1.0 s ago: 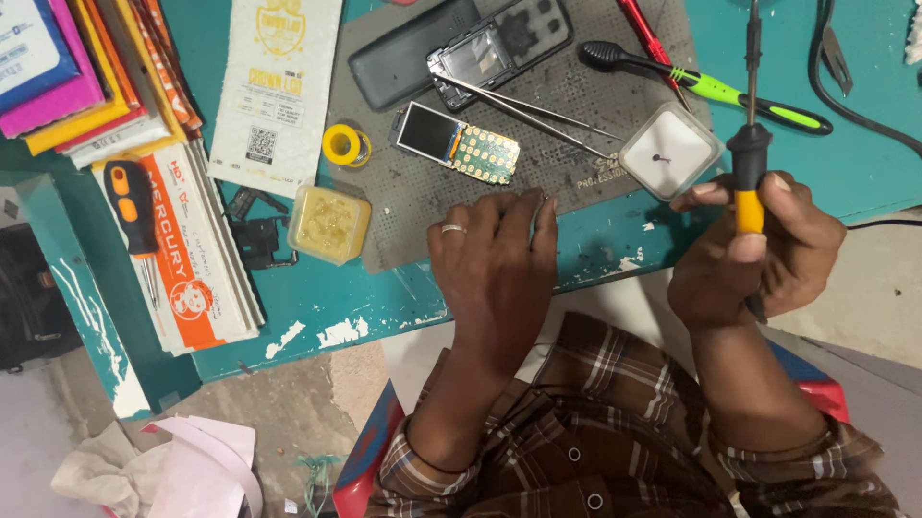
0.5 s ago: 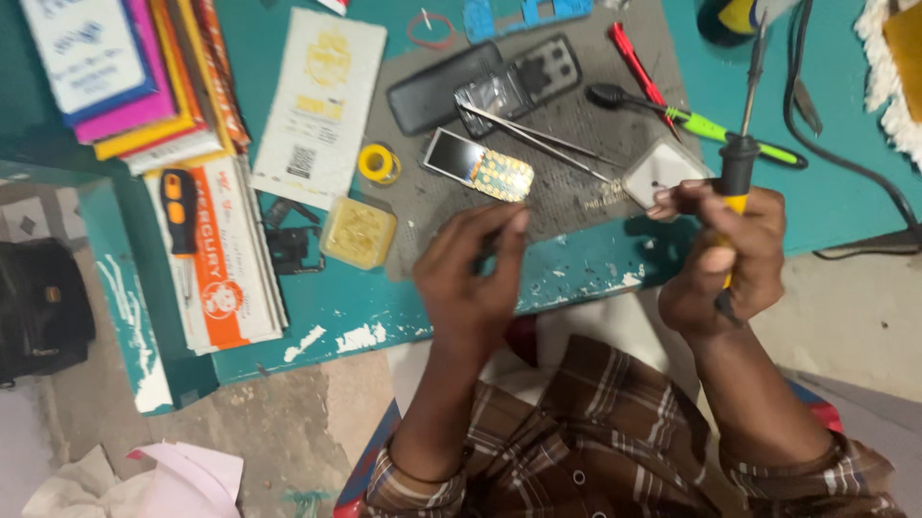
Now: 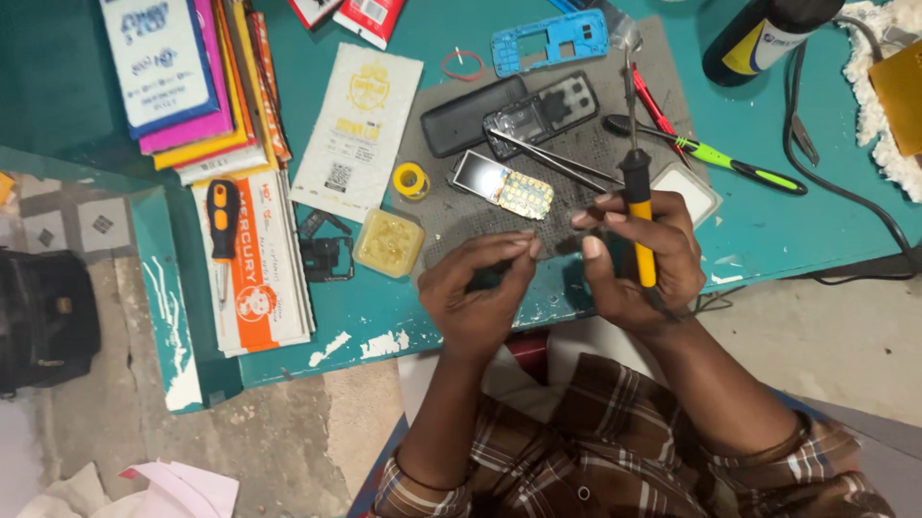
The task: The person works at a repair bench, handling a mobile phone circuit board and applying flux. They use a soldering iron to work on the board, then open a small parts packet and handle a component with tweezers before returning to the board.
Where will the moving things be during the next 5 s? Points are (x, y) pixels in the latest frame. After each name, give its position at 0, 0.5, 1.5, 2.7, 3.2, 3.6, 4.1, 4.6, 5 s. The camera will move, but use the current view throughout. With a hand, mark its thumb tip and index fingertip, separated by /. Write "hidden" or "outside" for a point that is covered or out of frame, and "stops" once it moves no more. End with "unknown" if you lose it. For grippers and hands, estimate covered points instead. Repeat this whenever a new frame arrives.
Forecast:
yellow and black soldering iron: (637, 187) (642, 200) (632, 195) (630, 193) (634, 192) (632, 180) (639, 167) (623, 169) (632, 165)
tiny metal phone component: (536, 236) (569, 233) (567, 236) (561, 237) (560, 237) (562, 235) (567, 238) stops
left hand: (532, 250)/(516, 247) (554, 250)/(530, 257) stops
right hand: (590, 238)/(614, 219) (577, 245)/(616, 232) (576, 241)/(617, 226) (581, 246)/(613, 221) (579, 245)/(618, 221) (572, 249)/(619, 206) (585, 240)/(637, 193) (586, 245)/(626, 202) (593, 243)/(634, 199)

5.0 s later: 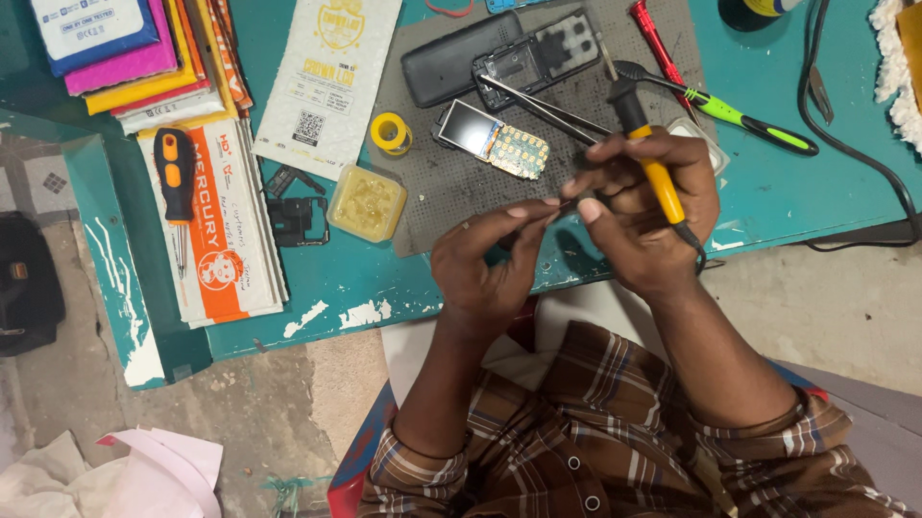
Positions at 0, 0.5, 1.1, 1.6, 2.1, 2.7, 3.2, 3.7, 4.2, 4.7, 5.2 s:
yellow and black soldering iron: (634, 119) (621, 122) (644, 150) (634, 151) (631, 149) (682, 137) (676, 148) (667, 150) (665, 149) (664, 149) (675, 151)
tiny metal phone component: (565, 203) (559, 202) (551, 204) (553, 203) (554, 200) (543, 210) (336, 209) (355, 206) (360, 206) (351, 205) (507, 208)
left hand: (543, 216)/(518, 209) (543, 216)/(513, 207) (532, 218)/(496, 204) (533, 218)/(496, 207) (534, 218)/(502, 205) (517, 220)/(484, 212) (326, 212)/(295, 181) (343, 207)/(319, 166) (346, 208)/(322, 168) (339, 214)/(297, 186) (498, 222)/(466, 203)
right hand: (587, 205)/(634, 158) (573, 208)/(621, 157) (561, 217)/(624, 181) (559, 216)/(615, 187) (560, 218)/(611, 186) (604, 215)/(673, 165) (597, 233)/(660, 182) (588, 241)/(649, 183) (590, 241)/(649, 182) (646, 243)/(654, 178) (674, 249)/(669, 174)

